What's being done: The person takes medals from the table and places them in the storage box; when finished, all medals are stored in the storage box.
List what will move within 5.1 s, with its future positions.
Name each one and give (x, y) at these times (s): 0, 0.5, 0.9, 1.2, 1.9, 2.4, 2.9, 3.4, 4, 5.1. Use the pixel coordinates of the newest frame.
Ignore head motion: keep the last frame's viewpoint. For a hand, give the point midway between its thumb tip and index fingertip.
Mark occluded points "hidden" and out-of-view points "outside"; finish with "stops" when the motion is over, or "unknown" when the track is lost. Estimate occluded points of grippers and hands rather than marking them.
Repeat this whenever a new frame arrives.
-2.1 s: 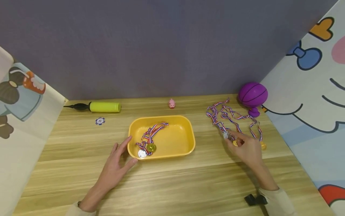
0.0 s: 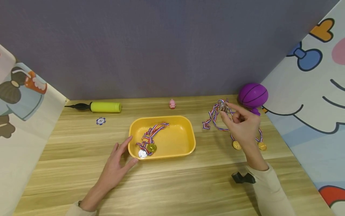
silver medal with striped ribbon: (223, 107) (223, 103) (223, 94) (221, 88) (205, 83) (185, 96) (174, 112) (167, 125) (163, 134) (161, 143)
right hand: (227, 109) (226, 104) (226, 95) (225, 90) (208, 83) (187, 96) (174, 113) (167, 126) (164, 135) (163, 149)

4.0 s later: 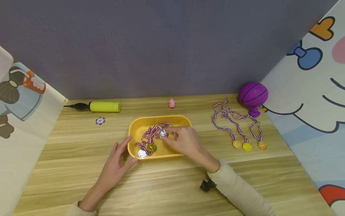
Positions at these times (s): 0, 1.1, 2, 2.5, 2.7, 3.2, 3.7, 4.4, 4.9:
silver medal with striped ribbon: (163, 133) (160, 143) stops
right hand: (164, 135) (163, 149) (165, 141) (167, 140) (169, 139) (177, 140) (188, 140) (210, 137) (226, 136)

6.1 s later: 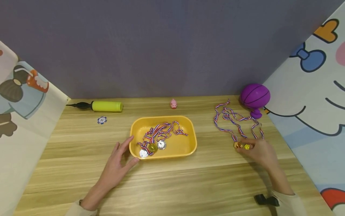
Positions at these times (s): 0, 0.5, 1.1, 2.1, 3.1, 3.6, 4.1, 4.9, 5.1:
bronze medal with striped ribbon: (238, 145) (237, 145) (231, 142) (216, 130) (205, 120) (199, 116) (189, 122) (174, 135) (172, 137)
right hand: (240, 147) (239, 148) (232, 143) (219, 132) (207, 121) (202, 117) (192, 124) (175, 137) (173, 139)

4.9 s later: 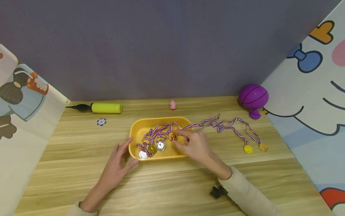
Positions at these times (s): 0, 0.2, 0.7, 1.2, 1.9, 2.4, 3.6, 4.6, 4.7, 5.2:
bronze medal with striped ribbon: (173, 136) (172, 138) (169, 140) (171, 144) (169, 147) stops
right hand: (174, 138) (172, 139) (171, 144) (174, 149) (171, 150) (173, 143) (206, 115) (220, 112) (220, 113) (219, 118)

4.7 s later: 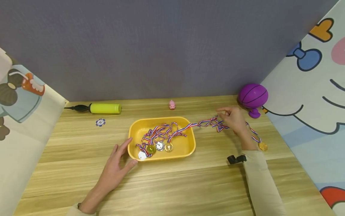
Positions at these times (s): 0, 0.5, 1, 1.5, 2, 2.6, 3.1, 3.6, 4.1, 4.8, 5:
right hand: (220, 112) (219, 117) (218, 117) (217, 110) (211, 106) (197, 114) (181, 126) (179, 129) (182, 129) (185, 127) (187, 127)

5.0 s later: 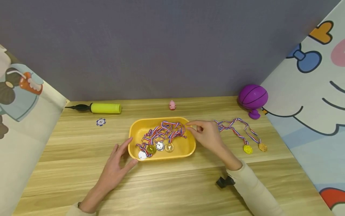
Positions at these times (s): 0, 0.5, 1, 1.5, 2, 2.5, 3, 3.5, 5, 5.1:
gold medal with striped ribbon: (248, 149) (248, 149) (248, 149) (248, 149) (248, 149) (247, 149) (239, 146) (230, 144) (230, 130) (230, 128)
right hand: (188, 127) (201, 130) (217, 133) (237, 134) (248, 139) (249, 145) (240, 142) (231, 139) (232, 131) (231, 129)

